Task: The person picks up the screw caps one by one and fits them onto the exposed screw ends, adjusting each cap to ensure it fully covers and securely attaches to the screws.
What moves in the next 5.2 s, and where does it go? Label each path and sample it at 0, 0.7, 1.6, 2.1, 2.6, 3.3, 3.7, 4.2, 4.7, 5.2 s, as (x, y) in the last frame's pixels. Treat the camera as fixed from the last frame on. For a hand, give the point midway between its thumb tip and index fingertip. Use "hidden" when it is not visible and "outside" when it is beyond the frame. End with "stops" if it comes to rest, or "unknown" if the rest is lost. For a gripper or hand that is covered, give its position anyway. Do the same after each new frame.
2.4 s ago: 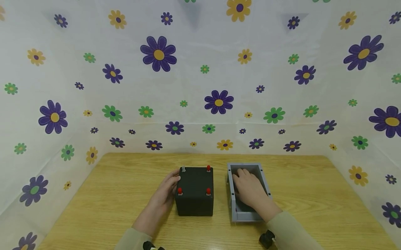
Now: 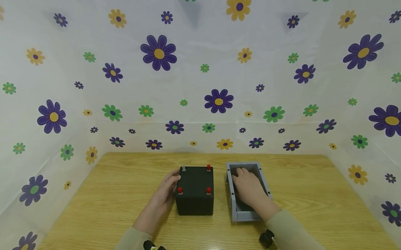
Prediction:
right hand: (228, 180) (228, 178) (230, 181) (230, 181) (230, 180) (227, 177) (226, 176) (224, 175) (222, 174) (219, 172)

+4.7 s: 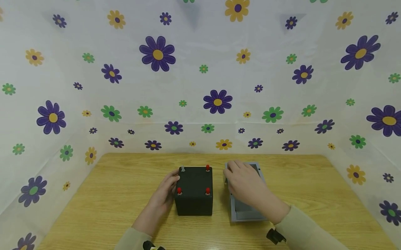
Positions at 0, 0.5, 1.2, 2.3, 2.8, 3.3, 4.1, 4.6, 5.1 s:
right hand: (221, 174) (218, 172) (215, 171) (211, 169) (210, 167) (207, 165) (202, 165) (199, 165) (195, 165)

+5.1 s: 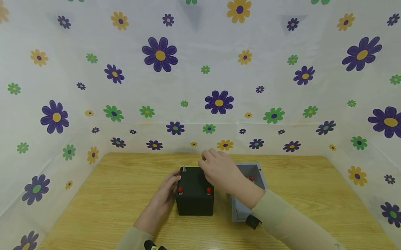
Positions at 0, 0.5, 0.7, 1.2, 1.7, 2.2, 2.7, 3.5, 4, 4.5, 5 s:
right hand: (197, 165) (193, 165) (191, 166) (188, 165) (185, 164) (183, 164) (181, 162) (177, 162) stops

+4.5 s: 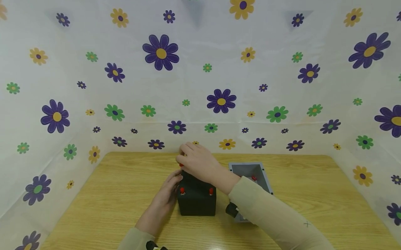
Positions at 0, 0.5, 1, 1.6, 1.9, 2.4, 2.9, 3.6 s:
right hand: (176, 162) (178, 161) (180, 162) (181, 162) (181, 162) (183, 163) (186, 163) (194, 165)

